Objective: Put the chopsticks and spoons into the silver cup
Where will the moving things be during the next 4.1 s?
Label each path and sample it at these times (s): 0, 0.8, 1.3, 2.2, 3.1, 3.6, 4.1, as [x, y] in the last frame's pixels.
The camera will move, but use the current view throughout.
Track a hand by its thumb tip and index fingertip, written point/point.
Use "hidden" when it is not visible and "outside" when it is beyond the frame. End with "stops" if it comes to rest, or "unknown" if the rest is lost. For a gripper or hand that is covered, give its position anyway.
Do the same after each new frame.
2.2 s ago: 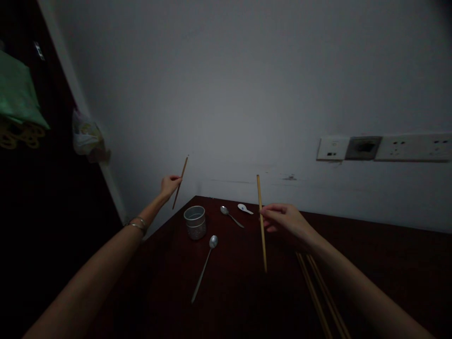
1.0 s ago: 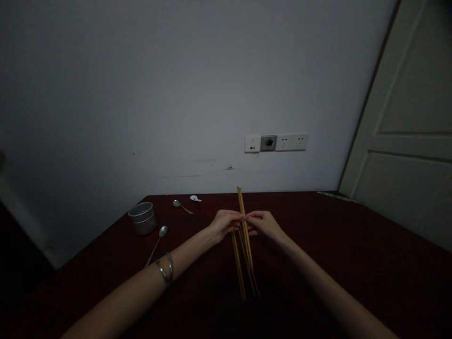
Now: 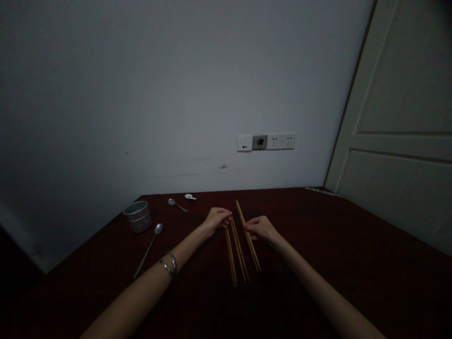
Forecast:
wooden chopstick: [247, 234] [248, 245] [248, 246] stops
wooden chopstick: [249, 234] [250, 245] stops
left hand: [232, 214]/[232, 216] [207, 217]/[209, 218] [207, 216]/[208, 217] [206, 217]/[208, 218] [149, 244]/[146, 248] [153, 240]/[149, 242] [154, 240]/[153, 241]
right hand: [242, 229]/[245, 228] [247, 239]/[248, 238] [247, 239]/[248, 238] [250, 230]/[251, 235] [245, 227]/[247, 233] [245, 230]/[244, 235] [245, 232]/[245, 238]

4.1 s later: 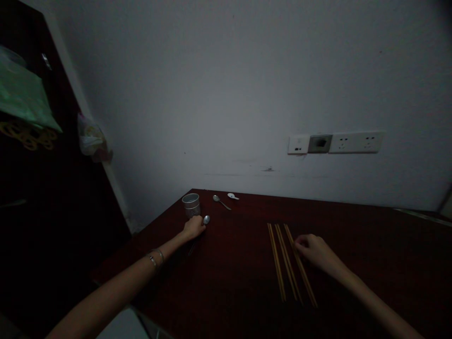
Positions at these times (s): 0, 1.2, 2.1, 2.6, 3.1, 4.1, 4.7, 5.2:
long thin metal spoon: [199, 234] [285, 220] [299, 221] [305, 232] [305, 245] [306, 253] stops
left hand: [203, 227]/[202, 228] [286, 203]/[285, 207] [300, 213]/[303, 217] [294, 212]/[293, 220] [264, 204]/[265, 210] [256, 206]/[258, 210] stops
right hand: [296, 243]/[295, 250] [279, 232]/[279, 235] [300, 199]/[306, 209] [297, 206]/[297, 214] [293, 220]/[296, 226] [292, 231]/[301, 238] [292, 227]/[302, 236] [320, 219]/[317, 225]

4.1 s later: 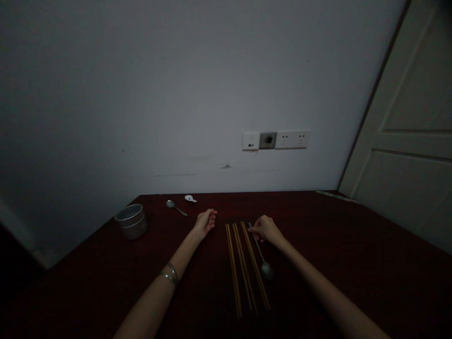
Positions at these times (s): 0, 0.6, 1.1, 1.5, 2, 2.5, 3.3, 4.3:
shorter metal spoon: [176, 207] [176, 207] [176, 207] [176, 207] [180, 212] [181, 211] [179, 196] [224, 201]
left hand: [214, 210]/[216, 213] [215, 210]/[217, 214] [216, 212]/[218, 216] [202, 202]/[203, 207] [176, 212]/[180, 212] [180, 211]/[179, 212] [180, 202]/[183, 205] [226, 203]/[228, 201]
right hand: [248, 230]/[255, 236] [248, 226]/[256, 234] [270, 213]/[268, 219] [268, 215]/[267, 221] stops

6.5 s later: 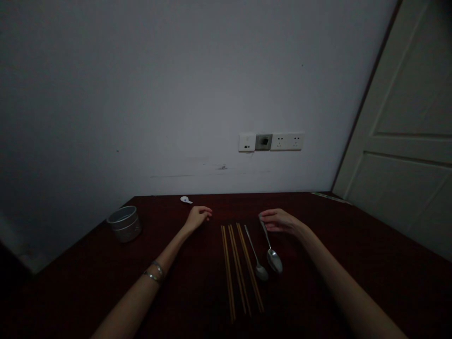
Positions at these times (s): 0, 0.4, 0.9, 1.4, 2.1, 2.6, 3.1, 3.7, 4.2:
white ceramic soup spoon: [186, 200] [186, 200] [186, 200] [186, 200] [186, 200] [188, 201] [186, 199] [198, 183] [216, 197]
left hand: [207, 214]/[212, 212] [204, 216]/[209, 214] [201, 217]/[206, 215] [200, 218]/[205, 216] [190, 206]/[190, 201] [192, 205]/[194, 201] [192, 204]/[195, 204] [198, 179]/[199, 177] [214, 184]/[216, 182]
right hand: [261, 220]/[260, 216] [258, 224]/[258, 220] [255, 230]/[257, 228] [254, 231]/[257, 228] [267, 217]/[267, 224] stops

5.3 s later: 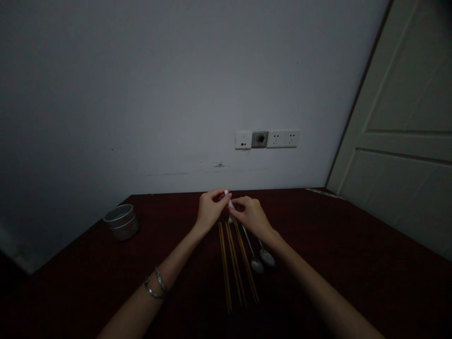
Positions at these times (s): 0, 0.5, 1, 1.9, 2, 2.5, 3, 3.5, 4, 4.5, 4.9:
white ceramic soup spoon: [230, 205] [229, 220] [261, 219] [271, 233] stops
left hand: [231, 195]/[231, 192] [235, 197]/[229, 199] [212, 194]/[212, 200] [201, 203]/[203, 207] [202, 204]/[203, 208] [204, 205]/[205, 209] [206, 205]/[206, 211] [207, 206]/[207, 211] [208, 206]/[208, 212] [202, 208]/[203, 211] [137, 209]/[139, 206]
right hand: [229, 208]/[229, 206] [228, 211]/[227, 219] [257, 213]/[259, 215] [267, 230]/[271, 229] [268, 230]/[270, 229] [269, 231]/[271, 230] [269, 232]/[271, 230] [272, 230]/[273, 230] [289, 218]/[283, 212] [286, 222]/[282, 216] [285, 223]/[281, 217]

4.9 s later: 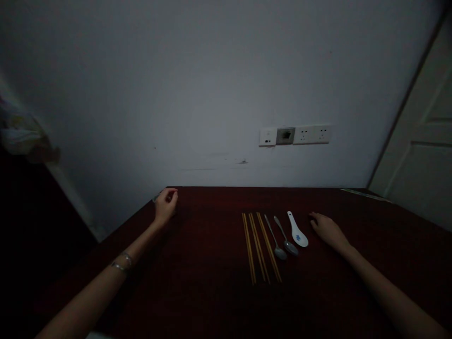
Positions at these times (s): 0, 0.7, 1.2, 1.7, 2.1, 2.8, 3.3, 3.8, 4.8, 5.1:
silver metal cup: [160, 200] [164, 206] [173, 197] [229, 183] [249, 185] [258, 189] [260, 193] stops
left hand: [177, 193]/[178, 192] [169, 206]/[158, 199] [178, 197]/[170, 192] [234, 183]/[226, 178] [253, 185]/[245, 180] [264, 190]/[255, 182] [265, 194]/[258, 186] [265, 196]/[255, 186] [236, 192]/[235, 193] [237, 204]/[237, 206]

